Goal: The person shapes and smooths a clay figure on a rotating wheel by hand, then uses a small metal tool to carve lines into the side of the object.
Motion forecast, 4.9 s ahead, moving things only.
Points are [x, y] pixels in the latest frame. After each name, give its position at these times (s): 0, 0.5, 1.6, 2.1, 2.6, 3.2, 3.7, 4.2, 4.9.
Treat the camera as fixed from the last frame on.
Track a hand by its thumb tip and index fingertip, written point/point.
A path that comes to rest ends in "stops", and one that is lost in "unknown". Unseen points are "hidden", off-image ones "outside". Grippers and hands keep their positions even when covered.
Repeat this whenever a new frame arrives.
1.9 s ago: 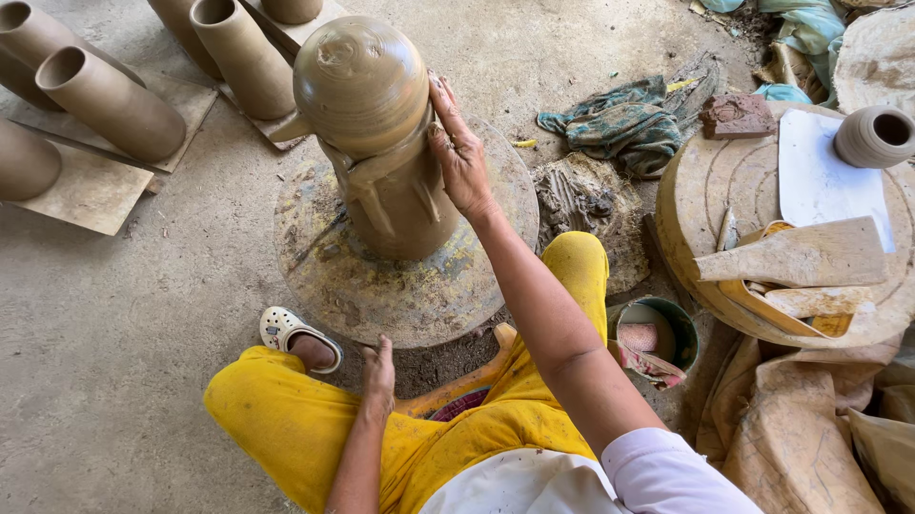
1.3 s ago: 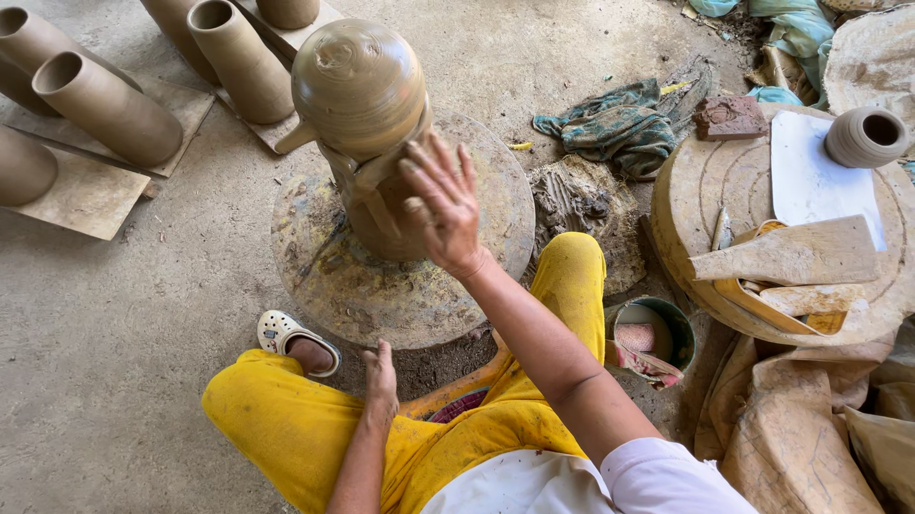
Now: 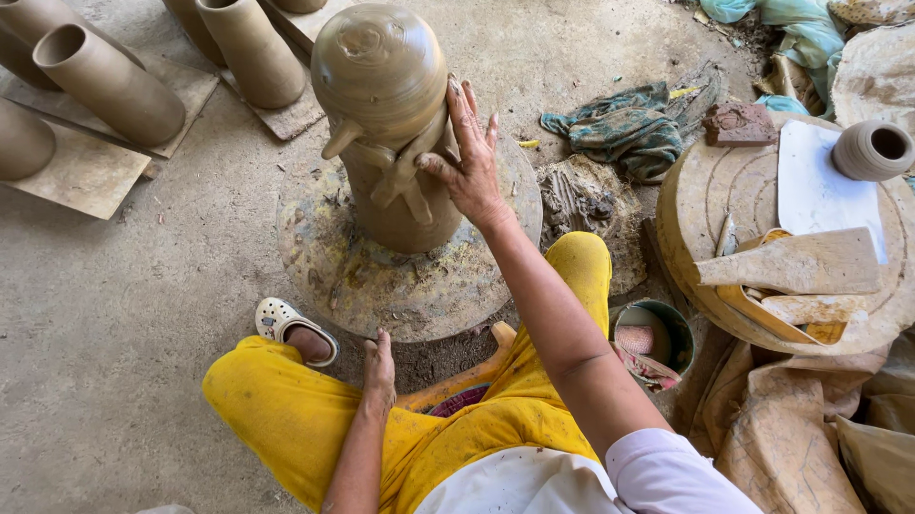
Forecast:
left hand: [380, 331]/[366, 340] [387, 329]/[373, 343] [395, 327]/[377, 341] [396, 331]/[382, 345] [400, 332]/[383, 345] [411, 333]/[383, 345] [429, 342]/[399, 349] [437, 343]/[416, 350] [450, 353]/[430, 346]
right hand: [415, 162]/[451, 86] [430, 142]/[450, 80] [414, 171]/[450, 88] [428, 160]/[445, 78] [408, 173]/[452, 91] [412, 171]/[449, 106] [397, 188]/[457, 118] [399, 214]/[470, 144] [390, 234]/[443, 187]

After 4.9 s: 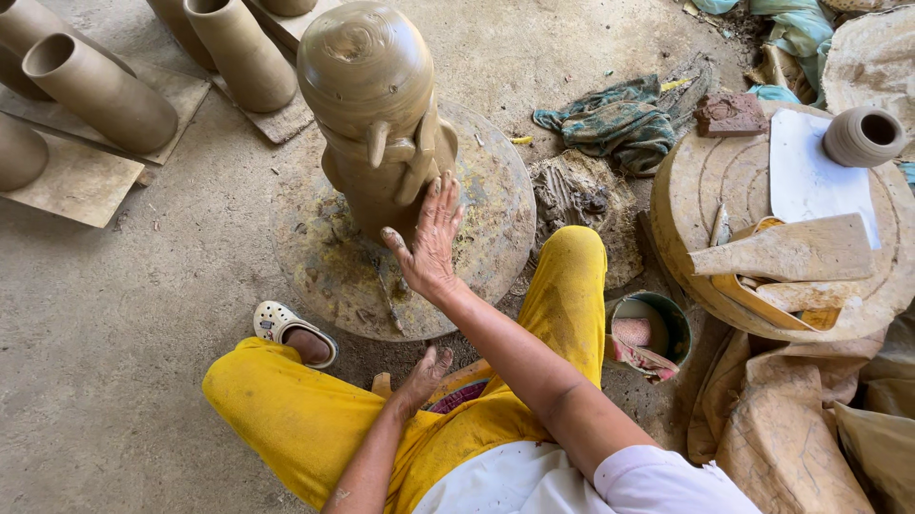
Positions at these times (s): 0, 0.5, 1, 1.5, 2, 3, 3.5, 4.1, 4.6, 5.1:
clay-stained round pottery wheel: [405, 227] [401, 229] [400, 225] [404, 222] [406, 221] [408, 220] [415, 216] stops
left hand: [450, 350]/[431, 344] [449, 360]/[454, 362] [448, 359]/[451, 354] [448, 360]/[447, 352] [391, 328]/[366, 323] [392, 333]/[368, 340] [391, 330]/[368, 332] [384, 331]/[354, 327] [381, 331]/[349, 328] [376, 327]/[352, 332]
right hand: [387, 233]/[439, 184] [384, 209]/[429, 150] [412, 173]/[471, 122] [421, 145]/[462, 104] [446, 129]/[451, 96] [428, 165]/[442, 120] [444, 167]/[447, 155] [407, 187]/[437, 142] [407, 189]/[429, 145] [447, 164]/[448, 110]

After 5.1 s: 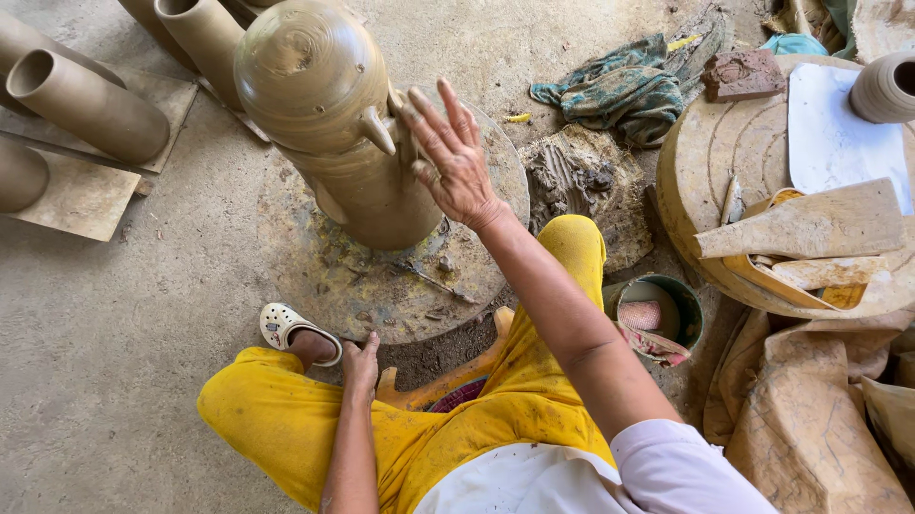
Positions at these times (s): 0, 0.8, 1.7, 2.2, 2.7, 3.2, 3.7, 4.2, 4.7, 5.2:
left hand: [375, 330]/[354, 335] [330, 329]/[325, 324] [339, 330]/[331, 332] [357, 335]/[335, 339] [381, 339]/[351, 330] [374, 327]/[339, 343] [361, 327]/[350, 324] [377, 330]/[370, 334] stops
right hand: [411, 168]/[407, 109] [389, 229]/[374, 200] [355, 211]/[383, 145] [358, 205]/[386, 136] [372, 179]/[391, 117] [380, 192]/[412, 132] [369, 191]/[396, 124] [388, 173]/[400, 113] [378, 188]/[402, 117] [356, 213]/[362, 146]

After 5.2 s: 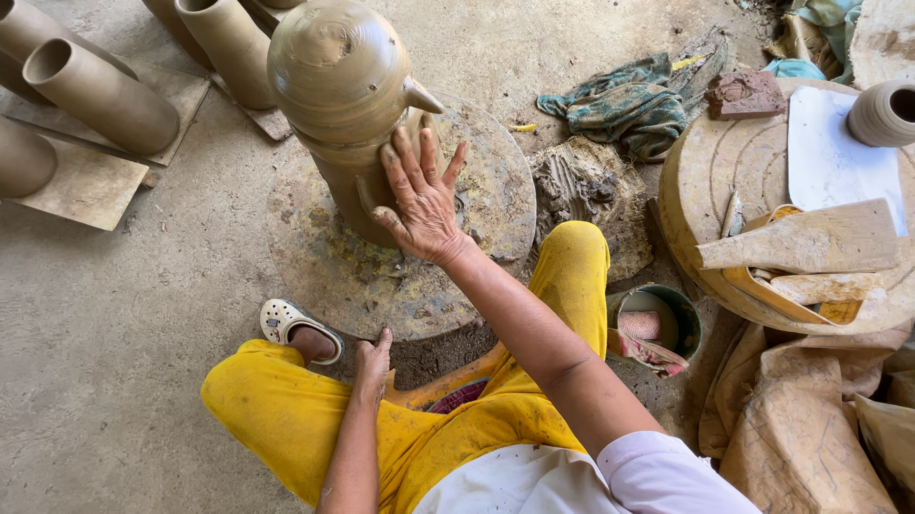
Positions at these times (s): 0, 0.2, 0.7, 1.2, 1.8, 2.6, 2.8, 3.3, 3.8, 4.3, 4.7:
left hand: [388, 329]/[379, 334] [390, 329]/[380, 332] [393, 330]/[385, 334] [404, 336]/[388, 344] [425, 339]/[416, 353] [396, 327]/[343, 336] [411, 330]/[354, 333] [394, 328]/[345, 328] [384, 325]/[335, 336] [389, 326]/[349, 335] [387, 325]/[347, 337]
right hand: [375, 208]/[386, 143] [396, 180]/[422, 117] [386, 209]/[404, 139] [358, 222]/[364, 158] [397, 176]/[418, 112] [377, 203]/[399, 131] [379, 202]/[411, 131] [352, 230]/[369, 161] [367, 213]/[387, 143] [387, 186]/[413, 115] [382, 196]/[415, 126]

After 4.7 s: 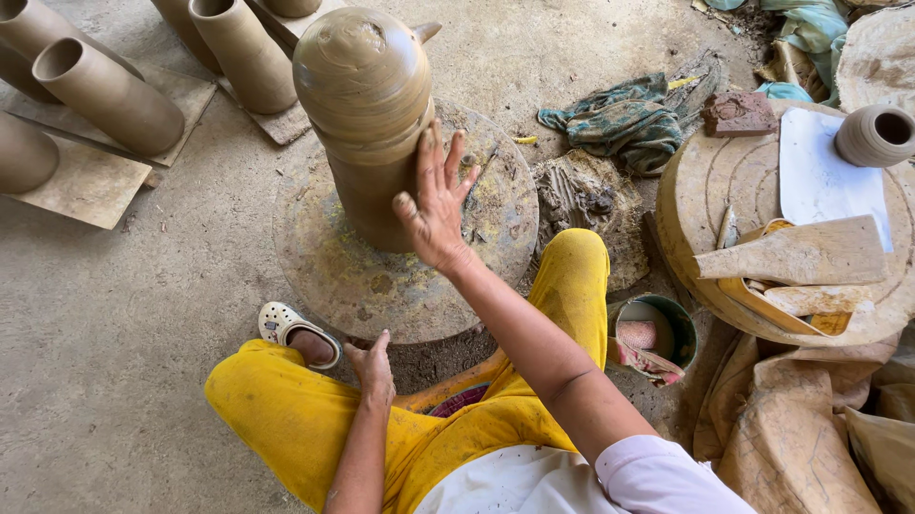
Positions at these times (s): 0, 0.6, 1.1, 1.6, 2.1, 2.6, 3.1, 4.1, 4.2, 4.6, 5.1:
left hand: [385, 329]/[342, 341] [379, 332]/[357, 332] [381, 331]/[358, 331] [394, 335]/[352, 344] [382, 331]/[343, 342] [388, 332]/[351, 340] [388, 333]/[349, 334] [396, 336]/[362, 347] [395, 336]/[351, 342] [440, 344]/[406, 338] [389, 328]/[352, 332]
right hand: [394, 196]/[428, 131] [388, 205]/[427, 137] [411, 172]/[441, 108] [391, 198]/[427, 140] [449, 142]/[438, 94] [366, 221]/[396, 158] [383, 212]/[410, 149] [363, 219]/[378, 162] [381, 203]/[412, 140] [372, 214]/[393, 152] [397, 183]/[436, 126]

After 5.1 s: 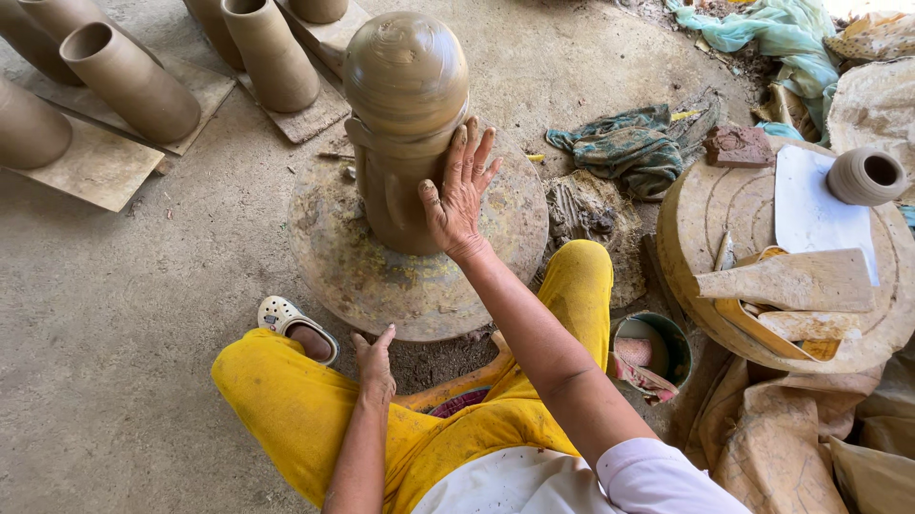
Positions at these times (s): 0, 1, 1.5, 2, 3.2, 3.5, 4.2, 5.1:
left hand: [392, 327]/[354, 330] [383, 325]/[369, 324] [395, 330]/[391, 339] [424, 343]/[396, 350] [424, 350]/[398, 357] [415, 346]/[377, 345] [438, 362]/[406, 346] [434, 378]/[422, 356]
right hand: [420, 182]/[460, 130] [473, 157]/[481, 124] [469, 120]/[457, 89] [433, 173]/[459, 117] [404, 181]/[477, 110] [405, 187]/[484, 124] [388, 235]/[446, 186] [457, 205]/[456, 175]

